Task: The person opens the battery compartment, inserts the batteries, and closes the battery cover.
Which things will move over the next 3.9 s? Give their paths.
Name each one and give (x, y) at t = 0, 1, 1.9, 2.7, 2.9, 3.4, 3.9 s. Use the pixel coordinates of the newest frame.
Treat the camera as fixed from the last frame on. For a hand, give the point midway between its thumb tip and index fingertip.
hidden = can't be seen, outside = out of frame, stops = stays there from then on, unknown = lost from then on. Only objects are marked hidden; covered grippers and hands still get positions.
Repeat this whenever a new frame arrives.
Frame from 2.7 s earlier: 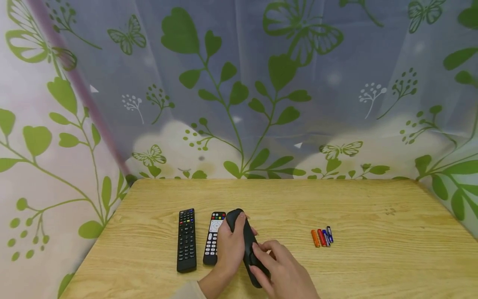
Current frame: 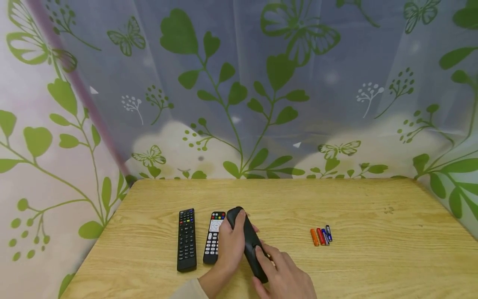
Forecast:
black remote with rounded ends: (249, 245) (257, 230) (258, 230) (257, 241) stops
left hand: (246, 208) (245, 206) (247, 212) (248, 224) (249, 224) (249, 226) (248, 222)
right hand: (253, 257) (257, 236) (261, 229) (260, 236) stops

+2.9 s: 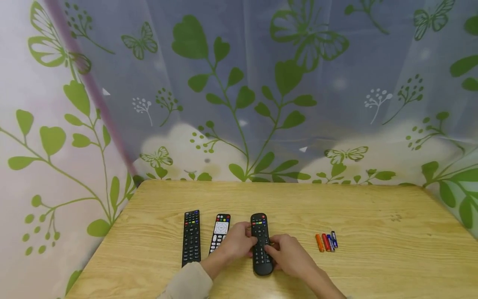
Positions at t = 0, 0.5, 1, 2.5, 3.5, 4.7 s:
left hand: (254, 227) (254, 229) (253, 225) (217, 213) (215, 227) (215, 213)
right hand: (263, 240) (262, 241) (263, 240) (230, 232) (226, 233) (225, 222)

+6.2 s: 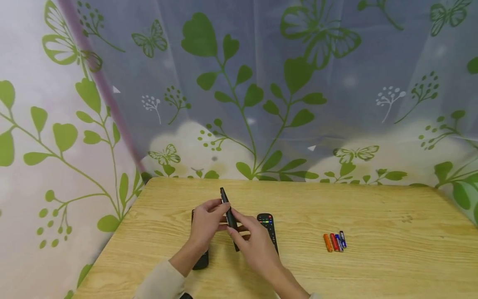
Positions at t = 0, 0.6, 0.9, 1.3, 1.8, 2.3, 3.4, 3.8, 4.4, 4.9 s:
black remote with white buttons: (230, 218) (228, 223) (229, 225) (229, 226) (229, 227) (228, 229) (228, 233) stops
black rectangular battery cover: hidden (235, 237) (235, 238) (235, 238) (233, 238) (233, 238) (233, 242) (233, 241) (271, 228) (338, 218)
right hand: (230, 214) (228, 226) (228, 228) (227, 230) (227, 231) (227, 233) (229, 236) (229, 236) (266, 222) (328, 211)

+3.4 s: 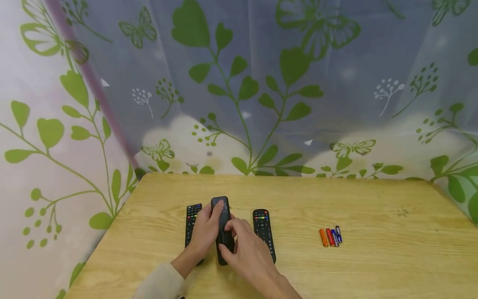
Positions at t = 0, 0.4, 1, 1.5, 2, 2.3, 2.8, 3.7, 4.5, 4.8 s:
black rectangular battery cover: (227, 240) (227, 239) (267, 226) (335, 215) (373, 224) (376, 229) (372, 230) (372, 235) stops
right hand: (224, 233) (224, 233) (262, 219) (325, 207) (360, 216) (363, 221) (361, 223) (322, 223) (316, 231) (316, 233)

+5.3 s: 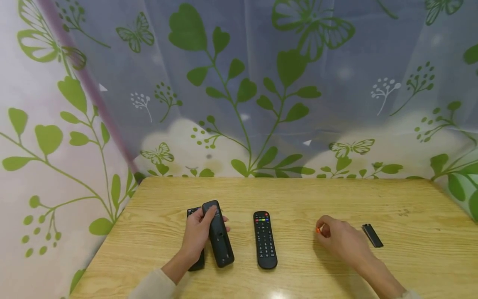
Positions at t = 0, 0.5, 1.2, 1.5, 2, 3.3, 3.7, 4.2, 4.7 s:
orange battery: (320, 231) (277, 230) (231, 245) (228, 245) (227, 244) hidden (224, 250) (221, 250) (218, 252)
right hand: (311, 228) (271, 222) (229, 235) (226, 240) (225, 238) (223, 241) (222, 244) (268, 226) (324, 219)

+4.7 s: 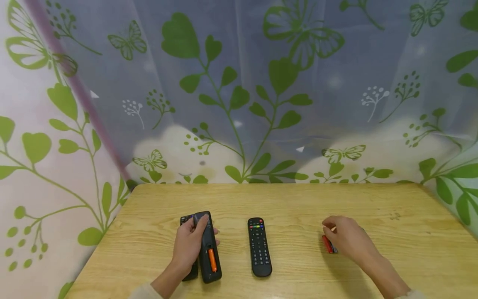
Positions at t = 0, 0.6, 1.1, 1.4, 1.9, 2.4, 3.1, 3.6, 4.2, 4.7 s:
orange battery: (212, 260) (213, 262) (213, 262) (213, 261) (217, 260) (215, 250) (215, 252) (216, 253) (217, 256) (219, 256)
red battery: (327, 244) (324, 242) (324, 240) (323, 239) (280, 243) (217, 255) (215, 260) (213, 263) (212, 258) (213, 257)
right hand: (317, 224) (315, 237) (315, 236) (313, 235) (274, 232) (215, 250) (212, 260) (212, 263) (219, 258) (218, 260)

